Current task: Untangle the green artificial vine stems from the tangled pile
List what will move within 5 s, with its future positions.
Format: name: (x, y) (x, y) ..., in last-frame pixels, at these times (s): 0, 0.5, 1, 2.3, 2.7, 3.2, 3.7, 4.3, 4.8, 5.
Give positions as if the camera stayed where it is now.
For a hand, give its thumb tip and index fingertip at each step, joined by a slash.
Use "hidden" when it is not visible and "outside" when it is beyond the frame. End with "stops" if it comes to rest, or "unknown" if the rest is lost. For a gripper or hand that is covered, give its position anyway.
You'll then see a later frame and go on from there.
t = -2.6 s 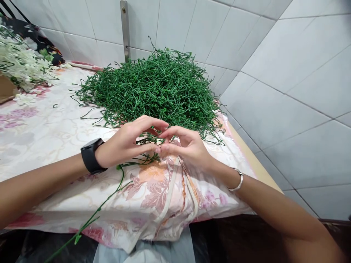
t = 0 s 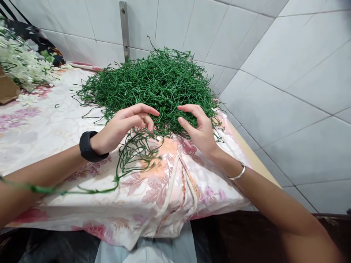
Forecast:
green branched artificial vine stem: (129, 157) (126, 161) (151, 130) (140, 142) (140, 148) (141, 151) (143, 135) (143, 137) stops
left hand: (147, 122)/(160, 116) (149, 125)/(158, 119) (155, 124)/(157, 105) (155, 124)/(160, 120) (158, 134)/(166, 130) (155, 139)/(167, 140) (161, 140)/(154, 117) (159, 139)/(163, 132) (162, 143)/(161, 135) (160, 140)/(161, 136)
right hand: (182, 117)/(179, 109) (157, 164)/(153, 151) (178, 125)/(176, 125) (177, 126)/(176, 115) (175, 128)/(178, 113) (175, 128)/(175, 112) (171, 139)/(171, 132) (170, 141)/(168, 133) (168, 142)/(165, 136) (168, 142)/(165, 136)

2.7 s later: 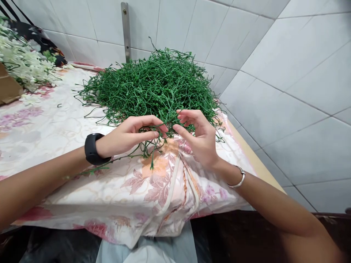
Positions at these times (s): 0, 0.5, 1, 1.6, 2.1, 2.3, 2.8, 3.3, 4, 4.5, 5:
green branched artificial vine stem: (143, 148) (143, 150) (145, 135) (146, 137) (146, 138) (146, 138) (145, 142) (145, 138) (145, 143) (143, 148) (144, 152)
left hand: (160, 134)/(168, 130) (158, 139)/(169, 140) (164, 140)/(156, 117) (161, 138)/(166, 132) (164, 143)/(163, 135) (162, 140)/(163, 135) (159, 145)/(156, 142) (161, 139)/(163, 134) (161, 136)/(164, 134) (161, 136)/(163, 136) (159, 143)/(166, 146)
right hand: (177, 128)/(180, 113) (177, 128)/(177, 112) (174, 139)/(173, 132) (173, 141)/(170, 133) (170, 142)/(167, 136) (170, 142)/(167, 136) (168, 144)/(163, 140) (172, 140)/(166, 135) (174, 137)/(166, 137) (169, 138)/(165, 136) (171, 145)/(167, 153)

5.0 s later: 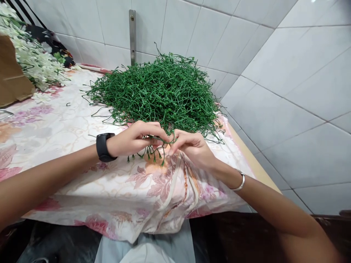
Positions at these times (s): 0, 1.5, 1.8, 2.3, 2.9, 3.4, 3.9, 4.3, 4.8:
green branched artificial vine stem: (149, 149) (149, 140) (150, 141) (152, 141) (152, 146) (152, 144) (151, 147) stops
left hand: (163, 141)/(169, 144) (161, 121)/(160, 120) (162, 123)/(162, 120) (167, 137)/(169, 131) (166, 138)/(167, 137) (166, 142)/(167, 143) (164, 137)/(164, 136) (167, 136)/(164, 140) (167, 135)/(166, 138)
right hand: (174, 144)/(170, 151) (177, 133)/(174, 132) (176, 135)/(172, 133) (175, 138)/(174, 134) (171, 143)/(170, 138) (170, 142)/(171, 138) (174, 136)/(169, 134) (178, 134)/(172, 135) (177, 139)/(171, 137)

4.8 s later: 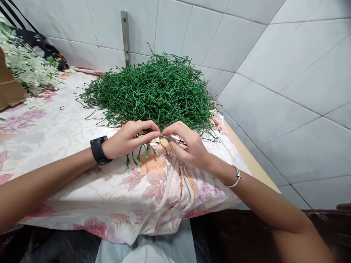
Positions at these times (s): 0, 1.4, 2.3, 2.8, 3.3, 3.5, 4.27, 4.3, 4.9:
green branched artificial vine stem: (143, 148) (142, 156) (141, 161) (141, 155) (141, 160) (138, 169) (139, 144) (140, 144) (154, 140)
left hand: (159, 135)/(159, 138) (160, 137)/(164, 137) (164, 148)/(169, 153) (162, 135)/(167, 139) (165, 144)/(175, 143) (165, 153)/(177, 153) (151, 128)/(161, 109) (152, 129)/(161, 107) (161, 143)/(166, 102)
right hand: (171, 139)/(163, 136) (170, 137)/(164, 139) (169, 141)/(174, 148) (165, 138)/(167, 139) (172, 138)/(187, 144) (179, 153)/(190, 153) (186, 110)/(195, 89) (187, 110)/(195, 91) (169, 137)/(167, 135)

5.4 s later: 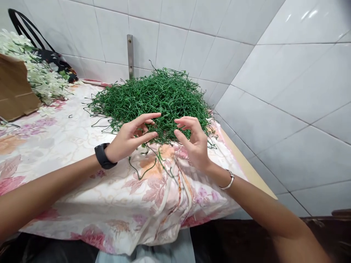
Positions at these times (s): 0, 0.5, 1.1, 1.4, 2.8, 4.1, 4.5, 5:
green branched artificial vine stem: (151, 148) (153, 161) (156, 162) (154, 165) (143, 169) (156, 172) (151, 169) (147, 172)
left hand: (157, 136)/(160, 115) (159, 148)/(164, 136) (159, 150)/(164, 141) (158, 148)/(163, 143) (158, 147)/(162, 143) (159, 150)/(161, 150) (159, 148)/(160, 148) (160, 147)/(169, 146)
right hand: (177, 133)/(174, 127) (168, 147)/(163, 140) (168, 148)/(165, 145) (167, 149)/(165, 147) (165, 149)/(165, 145) (169, 148)/(163, 149) (163, 146)/(165, 147) (170, 140)/(170, 144)

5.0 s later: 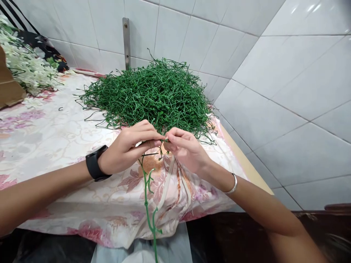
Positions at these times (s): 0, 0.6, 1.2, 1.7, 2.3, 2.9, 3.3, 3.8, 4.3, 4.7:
green branched artificial vine stem: (145, 169) (137, 175) (137, 180) (130, 173) (139, 147) (142, 142) (142, 150) (145, 153) (147, 156) (147, 156)
left hand: (159, 143)/(169, 142) (159, 157)/(168, 163) (163, 162)/(168, 173) (154, 146)/(155, 154) (150, 120)/(154, 115) (157, 123)/(156, 121) (153, 131)/(152, 130) (154, 134)/(156, 135) (156, 137)/(154, 137) (156, 138)/(157, 141)
right hand: (170, 136)/(170, 140) (170, 158)/(170, 157) (166, 147)/(174, 160) (203, 122)/(204, 144) (181, 98)/(175, 92) (164, 125)/(164, 127) (161, 136)/(165, 138) (163, 132)/(156, 133) (162, 138)/(158, 140) (163, 140)/(161, 142)

